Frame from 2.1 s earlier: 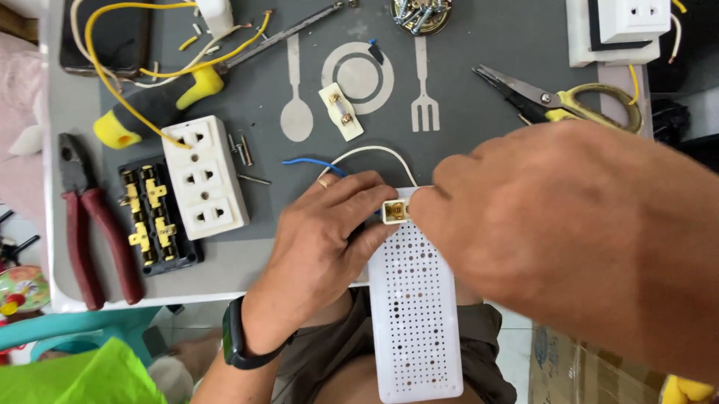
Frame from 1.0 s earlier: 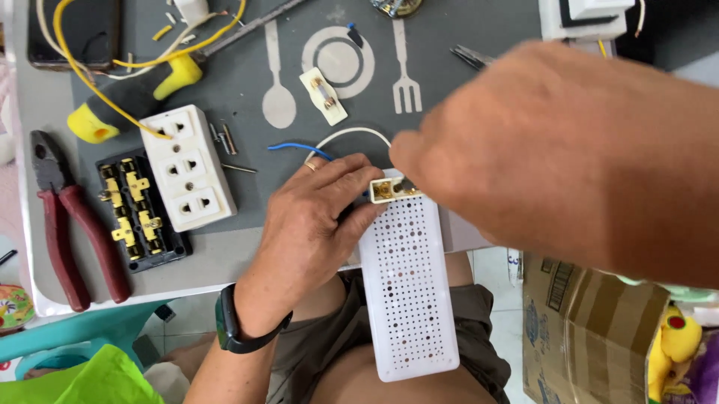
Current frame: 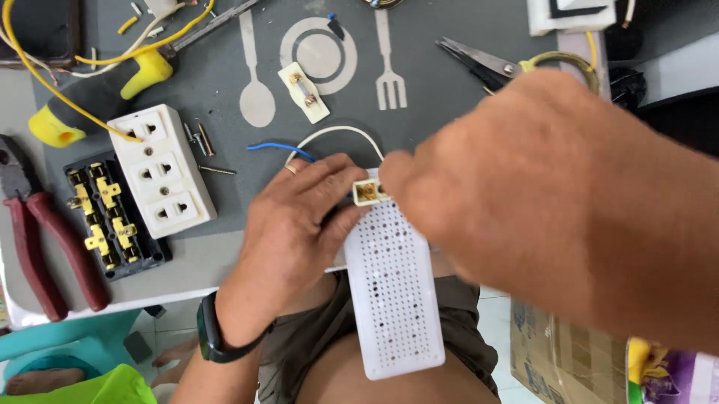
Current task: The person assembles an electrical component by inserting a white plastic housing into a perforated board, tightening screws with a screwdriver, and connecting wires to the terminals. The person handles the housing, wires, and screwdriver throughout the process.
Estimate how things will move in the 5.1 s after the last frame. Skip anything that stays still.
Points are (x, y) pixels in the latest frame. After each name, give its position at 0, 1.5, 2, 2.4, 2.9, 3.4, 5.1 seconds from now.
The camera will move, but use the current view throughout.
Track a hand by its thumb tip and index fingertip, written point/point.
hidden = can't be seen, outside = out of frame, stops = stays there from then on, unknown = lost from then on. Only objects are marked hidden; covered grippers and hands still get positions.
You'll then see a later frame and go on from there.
white perforated board with fuse holder: (392, 275) (388, 268) (389, 224) (380, 227) (396, 209) (412, 200) (414, 199)
left hand: (364, 205)/(364, 171) (367, 201)/(345, 169) (365, 148)/(342, 128) (98, 288)/(4, 277) (140, 303)/(29, 206) (82, 195)/(3, 128) unknown
right hand: (447, 233)/(466, 209) outside (420, 175)/(425, 120) (401, 211)/(410, 153) (381, 239)/(392, 171) (411, 218)/(412, 160) outside

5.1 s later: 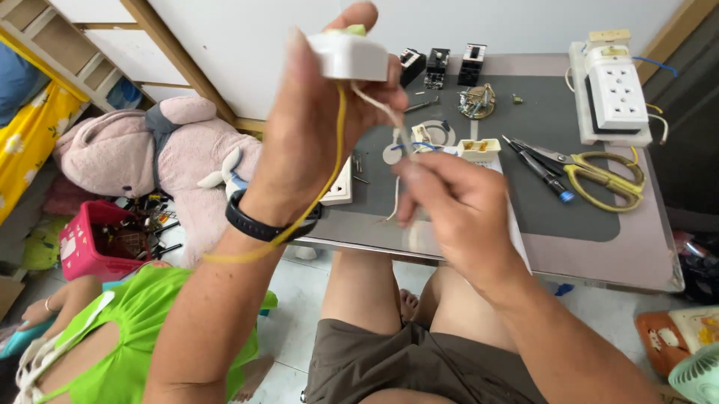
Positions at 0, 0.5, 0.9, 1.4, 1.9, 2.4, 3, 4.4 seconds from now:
white perforated board with fuse holder: (494, 185) (494, 185) (494, 185) (494, 185) (494, 185) (481, 196) (480, 198) (504, 201)
white switch with green button and yellow and white wires: (346, 56) (313, 183) (338, 192) (368, 204) (397, 237) (431, 158) (427, 156) hidden
left hand: (317, 53)/(376, 23) (306, 222)/(289, 159) (457, 341)/(487, 304) (413, 213)/(420, 193) (445, 232)/(432, 227) (453, 165)/(461, 141) (450, 161)/(462, 153) (451, 174)/(419, 189)

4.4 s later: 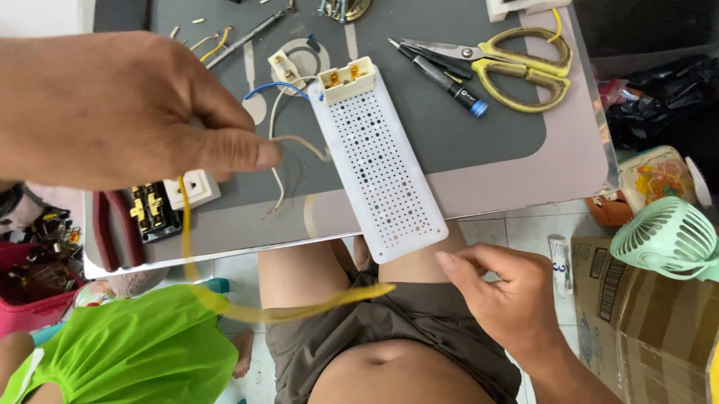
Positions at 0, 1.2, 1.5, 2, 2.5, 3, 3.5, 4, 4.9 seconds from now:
white perforated board with fuse holder: (379, 160) (384, 157) (381, 158) (381, 157) (385, 159) (384, 159) (389, 163) (405, 148) (389, 129)
white switch with green button and yellow and white wires: hidden (137, 139) (138, 137) (140, 115) (126, 93) (141, 115) hidden hidden (320, 132)
left hand: (283, 150)/(258, 177) (268, 113)/(253, 126) (258, 107)/(241, 128) (259, 91)/(240, 117) (243, 56)/(208, 97) (267, 81)/(251, 105) (305, 106)/(273, 120) (422, 204)/(395, 184) (360, 217)/(374, 224)
right hand: (447, 251)/(453, 261) (415, 256)/(394, 261) (418, 258)/(395, 255) (419, 260)/(395, 262) (422, 261)/(400, 268) (421, 262)/(397, 266) (416, 267)/(396, 273) (436, 249)/(407, 257) (417, 232)/(388, 229)

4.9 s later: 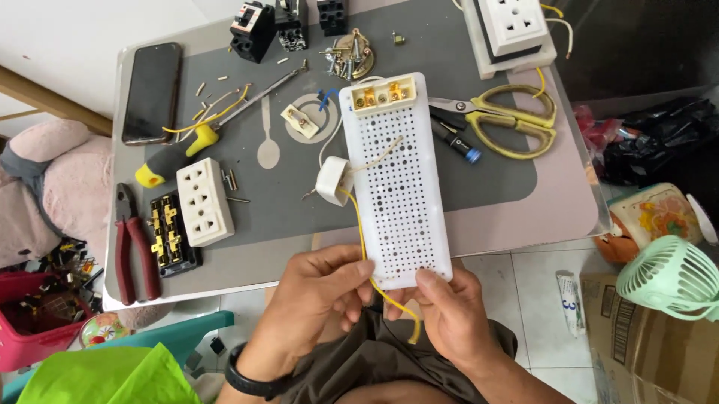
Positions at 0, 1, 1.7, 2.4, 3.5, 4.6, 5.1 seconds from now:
white perforated board with fuse holder: (395, 182) (414, 168) (407, 172) (405, 173) (380, 183) (313, 191) (314, 187)
white switch with green button and yellow and white wires: (334, 181) (334, 159) (329, 175) (363, 150) (308, 148) (208, 145) (228, 129)
left hand: (369, 259)/(381, 266) (363, 265)/(373, 258) (344, 240)/(362, 238) (378, 238)/(387, 225) (334, 199)/(336, 177) (278, 197)/(253, 158) (281, 182)/(240, 128)
right hand: (422, 274)/(396, 270) (447, 280)/(421, 285) (438, 275)/(412, 294) (431, 276)/(405, 288) (396, 295)/(381, 299) (362, 152)/(348, 158) (370, 150)/(360, 112)

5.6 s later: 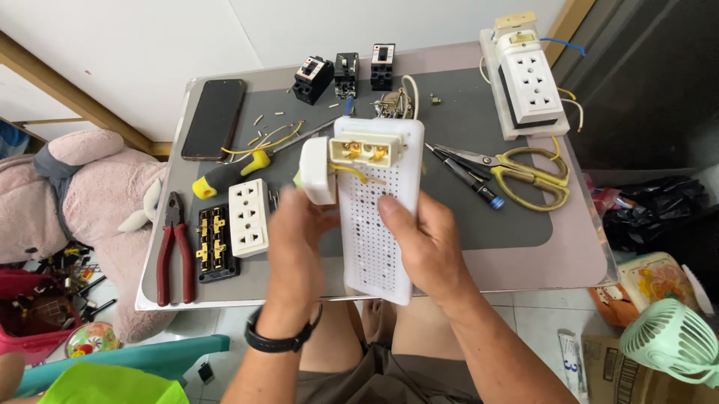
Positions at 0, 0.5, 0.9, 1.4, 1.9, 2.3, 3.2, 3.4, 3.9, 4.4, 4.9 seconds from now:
white perforated board with fuse holder: (379, 208) (385, 210) (378, 199) (311, 192) (304, 190) (341, 188) (383, 190) (395, 192) (388, 184) (387, 187) (350, 211)
white switch with green button and yellow and white wires: (316, 171) (349, 202) (333, 221) (251, 180) (244, 160) (272, 155) (351, 171) (374, 196) (375, 203) (378, 206) (325, 190)
left hand: (299, 192)/(337, 167) (329, 212)/(328, 171) (364, 222)/(345, 183) (303, 199)/(296, 159) (295, 194)/(292, 144) (315, 183)/(294, 133) (365, 186)/(346, 146) (368, 196)/(386, 172) (407, 224)/(360, 166) (401, 215)/(359, 173) (366, 230)/(328, 159)
right hand: (378, 198)/(372, 217) (400, 202)/(385, 165) (410, 203)/(377, 190) (347, 189)/(330, 162) (336, 195)/(322, 190) (379, 175)/(364, 180) (402, 134)/(395, 143) (416, 132)/(409, 137) (432, 125)/(411, 131) (435, 131)/(411, 137) (442, 126)/(409, 118)

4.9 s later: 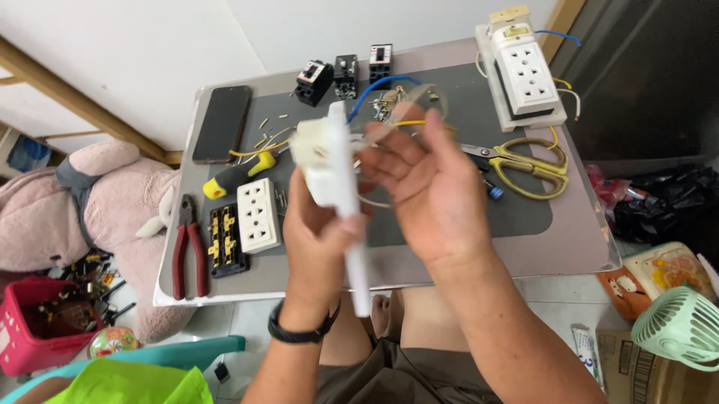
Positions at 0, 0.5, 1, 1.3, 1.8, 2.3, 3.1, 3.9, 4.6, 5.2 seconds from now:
white perforated board with fuse holder: (346, 202) (303, 237) (309, 213) (421, 202) (417, 227) (409, 237) (421, 234) (427, 232) (434, 219) (428, 223)
white switch with green button and yellow and white wires: (321, 183) (347, 196) (372, 209) (387, 217) (408, 218) (407, 236) (429, 209) (425, 221) (432, 212) (423, 216)
small metal screw: hidden hidden hidden hidden hidden hidden hidden (325, 173) (411, 210) (394, 221)
left hand: (360, 218)/(324, 154) (243, 241)/(342, 184) (260, 224)/(336, 150) (435, 248)/(380, 183) (411, 233)/(383, 182) (380, 247)/(380, 209) (275, 200)/(271, 209) (321, 176)/(322, 183) (416, 209)/(421, 197) (407, 218)/(406, 204)
right hand: (431, 118)/(400, 111) (444, 194)/(420, 184) (522, 323)/(500, 286) (421, 260)/(435, 206) (441, 226)/(441, 173) (436, 250)/(430, 192) (428, 220)/(439, 180) (429, 229)/(442, 179) (432, 227)/(443, 179) (441, 214)/(441, 170)

